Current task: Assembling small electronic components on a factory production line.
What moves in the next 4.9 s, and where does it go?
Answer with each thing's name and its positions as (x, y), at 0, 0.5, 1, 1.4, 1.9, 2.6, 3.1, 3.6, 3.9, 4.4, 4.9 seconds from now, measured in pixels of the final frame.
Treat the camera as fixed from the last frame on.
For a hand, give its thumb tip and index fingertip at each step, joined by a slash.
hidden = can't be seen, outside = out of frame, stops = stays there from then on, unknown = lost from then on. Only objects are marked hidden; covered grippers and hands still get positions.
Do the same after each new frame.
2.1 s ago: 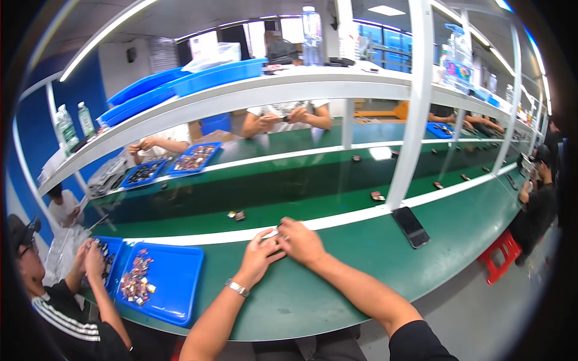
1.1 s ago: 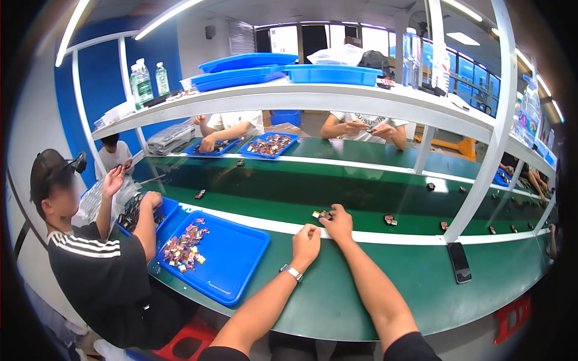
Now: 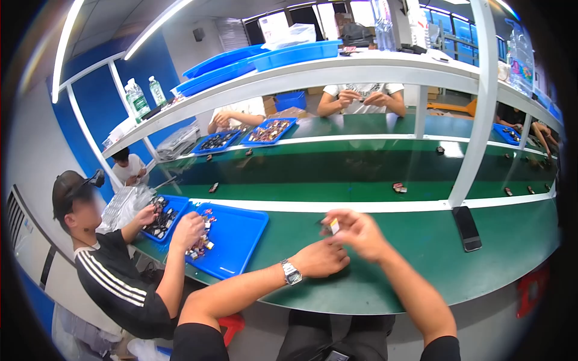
small black electronic module with yellow battery: (330, 227) (362, 206) (348, 222) (344, 221) stops
left hand: (336, 265)/(336, 261) (341, 267)/(341, 265) (334, 212)/(342, 218) (338, 221)/(345, 215) stops
right hand: (333, 238)/(328, 214) (361, 218)/(366, 196) (352, 233)/(350, 206) (350, 234)/(347, 216) (348, 230)/(346, 226) (346, 232)/(345, 229) (344, 232)/(342, 226) (342, 232)/(340, 226) (345, 230)/(341, 224) stops

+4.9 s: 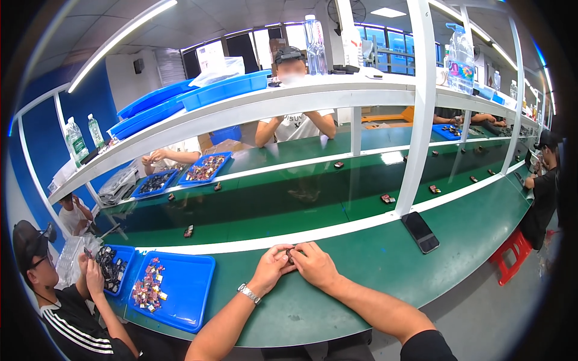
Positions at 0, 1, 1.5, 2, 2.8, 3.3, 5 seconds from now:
small black electronic module with yellow battery: (290, 257) (302, 256) (297, 254) (319, 222) (338, 214) stops
small black and red electronic module: (189, 231) (189, 231) (189, 231) (189, 231) (213, 226) (290, 258) (283, 250)
left hand: (286, 255)/(291, 248) (288, 258)/(289, 250) (284, 255)/(284, 245) (280, 253)/(282, 248) (215, 229)/(208, 229) (297, 265)/(295, 250) (290, 253)/(297, 241)
right hand: (295, 260)/(292, 254) (294, 255)/(295, 249) (301, 248)/(303, 243) (324, 227)/(325, 220) (304, 245)/(302, 242) (299, 258)/(299, 251) (299, 261)/(298, 258)

